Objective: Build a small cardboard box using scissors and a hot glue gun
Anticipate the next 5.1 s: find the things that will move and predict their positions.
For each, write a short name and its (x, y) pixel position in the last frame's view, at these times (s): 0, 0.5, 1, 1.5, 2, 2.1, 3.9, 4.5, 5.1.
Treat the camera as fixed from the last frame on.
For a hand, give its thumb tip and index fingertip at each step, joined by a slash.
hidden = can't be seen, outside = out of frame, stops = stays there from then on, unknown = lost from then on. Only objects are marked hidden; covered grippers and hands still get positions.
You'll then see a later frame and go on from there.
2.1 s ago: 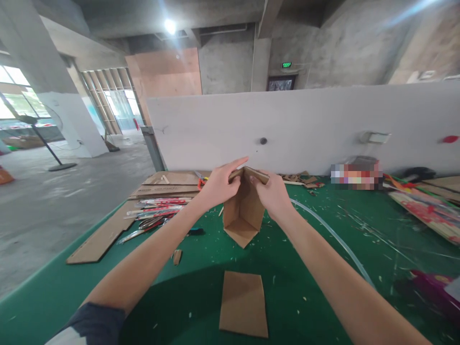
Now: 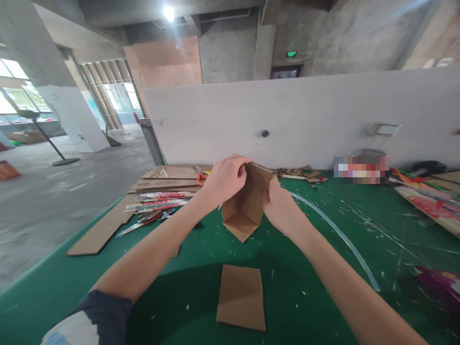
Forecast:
partly built cardboard box: (246, 205) (247, 198) (240, 199) (241, 199) (232, 203) (232, 203) (226, 197) (230, 202) (229, 205)
small thin cardboard strip: hidden hidden hidden hidden hidden hidden hidden (253, 152) (247, 170)
left hand: (242, 166)/(253, 162) (244, 153)/(243, 150) unknown

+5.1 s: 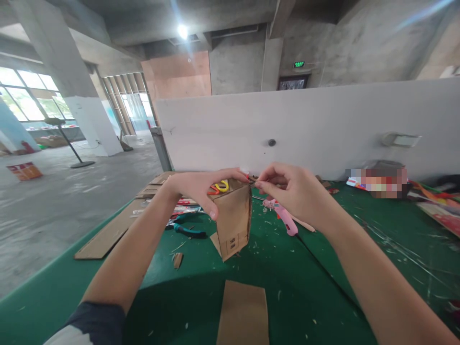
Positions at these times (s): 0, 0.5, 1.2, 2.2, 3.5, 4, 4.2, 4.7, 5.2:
left hand: (215, 225)/(251, 184) (217, 225)/(252, 183) (218, 224)/(255, 184) (223, 220)/(253, 182) (228, 199)/(237, 197) (245, 201)/(240, 199) (244, 199)/(241, 199) (247, 200)/(235, 202) (250, 199)/(245, 195)
right hand: (257, 184)/(257, 186) (258, 180)/(256, 184) (257, 186)/(249, 194) (260, 187)/(248, 189) (252, 184)/(248, 187) (255, 186)/(250, 191) (254, 188)/(251, 194) (252, 192)/(247, 195) (253, 190)/(250, 192)

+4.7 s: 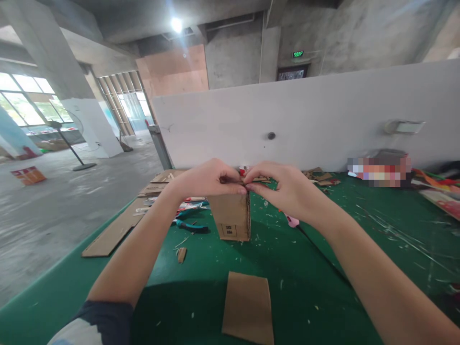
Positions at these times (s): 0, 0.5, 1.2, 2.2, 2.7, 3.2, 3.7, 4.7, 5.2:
partly built cardboard box: (232, 210) (239, 210) (239, 210) (239, 209) (239, 210) (238, 210) (237, 210) (242, 206) (243, 207)
left hand: (247, 192)/(235, 195) (249, 191)/(245, 187) (246, 190)/(242, 188) (247, 190)/(241, 189) (248, 188)/(243, 188) (247, 187)/(239, 190) (244, 192)/(238, 190) (253, 178)/(259, 179) (255, 182)/(257, 180)
right hand: (252, 184)/(247, 188) (252, 182)/(249, 184) (258, 182)/(249, 187) (257, 182)/(249, 183) (257, 183)/(249, 184) (252, 180)/(253, 189) (253, 181)/(249, 185) (261, 176)/(257, 177) (260, 177)/(259, 178)

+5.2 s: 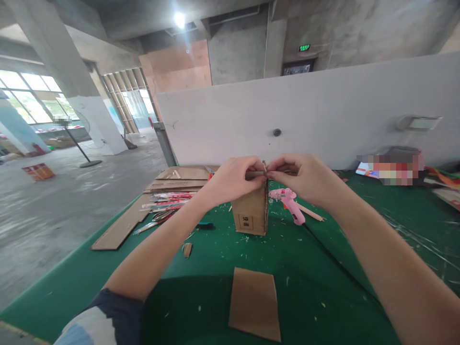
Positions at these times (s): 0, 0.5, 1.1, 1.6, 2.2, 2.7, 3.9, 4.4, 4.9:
partly built cardboard box: (250, 203) (251, 202) (252, 203) (253, 200) (253, 201) (256, 201) (270, 208) (268, 214) (264, 197)
left hand: (263, 178)/(265, 177) (264, 173)/(271, 174) (268, 173)/(267, 178) (260, 156)/(254, 162) (255, 158)/(257, 162) (248, 159)/(242, 166) (260, 181)/(254, 179) (265, 189)/(279, 165) (255, 170)/(260, 159)
right hand: (268, 174)/(266, 174) (271, 180)/(270, 175) (276, 182)/(271, 175) (271, 174)/(271, 174) (271, 176)/(269, 179) (278, 176)/(278, 176) (291, 167)/(285, 163) (282, 165)/(273, 170) (287, 175)/(296, 191)

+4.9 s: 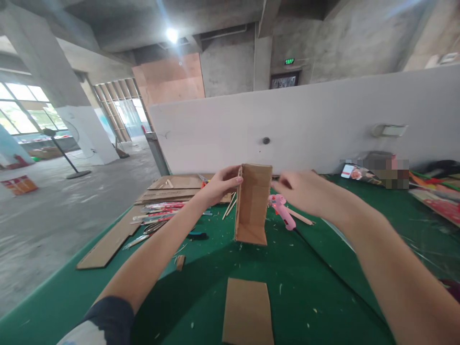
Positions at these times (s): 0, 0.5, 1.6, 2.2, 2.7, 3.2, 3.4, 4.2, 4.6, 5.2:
pink hot glue gun: (282, 209) (288, 204) hidden (279, 193) (275, 198) (276, 196) (274, 199) (278, 193) (276, 196) (274, 204)
left hand: (243, 179)/(248, 168) (237, 187)/(246, 170) (244, 199)/(251, 182) (251, 213)/(258, 179) (250, 212)/(256, 178) (250, 212)/(258, 179) (249, 213)/(258, 181) (248, 217)/(260, 184) stops
right hand: (272, 183)/(282, 198) (286, 208)/(296, 215) unknown

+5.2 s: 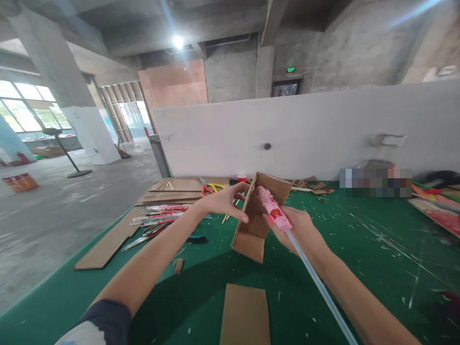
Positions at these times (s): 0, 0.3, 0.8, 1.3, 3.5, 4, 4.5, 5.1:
partly built cardboard box: (256, 217) (255, 216) (256, 218) (256, 218) (252, 207) (249, 207) (244, 196) (245, 199)
pink hot glue gun: (274, 210) (274, 211) (279, 205) (281, 202) (319, 199) (296, 199) (288, 208) (285, 206)
left hand: (247, 223)/(258, 190) (247, 221)/(257, 189) (248, 228)/(260, 191) (248, 229)/(260, 193) (246, 195)/(248, 189) (259, 208)/(255, 191) (238, 178)/(238, 179) (239, 185)/(238, 187)
right hand: (267, 217)/(275, 225) (268, 219)/(275, 224) (270, 210)/(279, 222) (270, 209)/(280, 222) (293, 202)/(292, 201) (280, 203)/(277, 201) (272, 213)/(271, 220) (270, 211)/(273, 220)

